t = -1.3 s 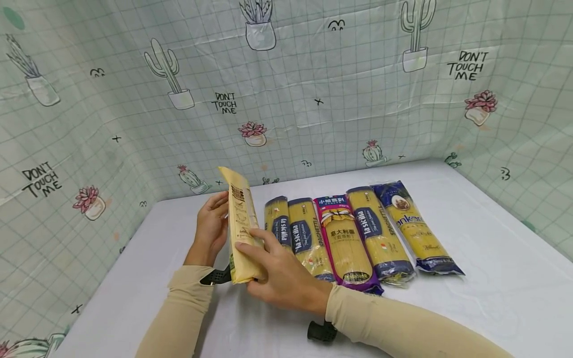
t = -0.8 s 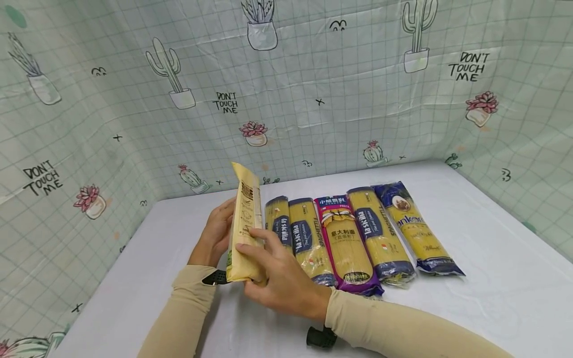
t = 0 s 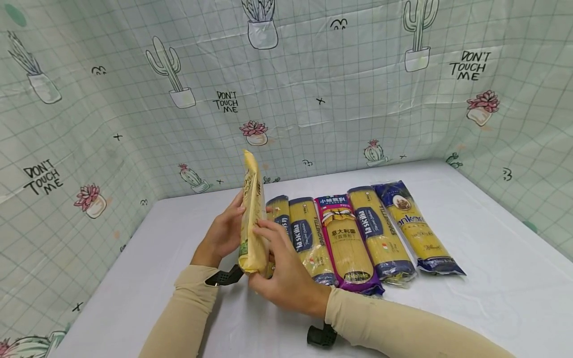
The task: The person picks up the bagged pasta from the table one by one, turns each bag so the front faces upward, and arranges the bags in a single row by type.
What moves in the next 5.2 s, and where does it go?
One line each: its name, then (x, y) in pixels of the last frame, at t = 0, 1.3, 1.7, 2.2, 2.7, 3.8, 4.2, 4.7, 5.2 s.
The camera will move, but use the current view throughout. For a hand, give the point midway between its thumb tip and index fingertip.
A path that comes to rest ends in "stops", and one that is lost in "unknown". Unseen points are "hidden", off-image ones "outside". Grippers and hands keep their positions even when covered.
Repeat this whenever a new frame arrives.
pale yellow pasta bag: (252, 217) (248, 222) (247, 222) (247, 228) (246, 235) (244, 243) (243, 247) stops
left hand: (252, 194) (244, 193) (244, 194) (245, 196) (243, 200) (246, 214) (244, 218) (241, 219) (239, 220)
right hand: (254, 251) (252, 247) (253, 249) (252, 253) (251, 260) (252, 271) (251, 276) (251, 281) (250, 284)

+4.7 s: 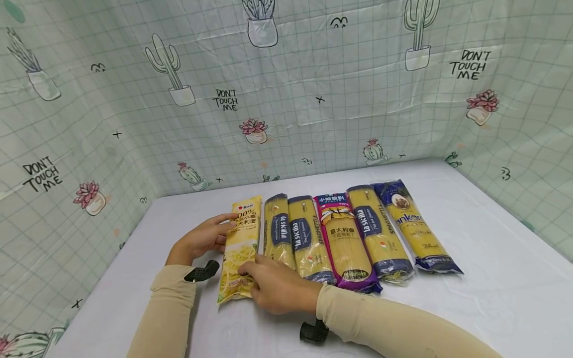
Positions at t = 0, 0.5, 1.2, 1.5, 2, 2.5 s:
right hand: (250, 278) (249, 282) (248, 281) (250, 274) (263, 259) (282, 237)

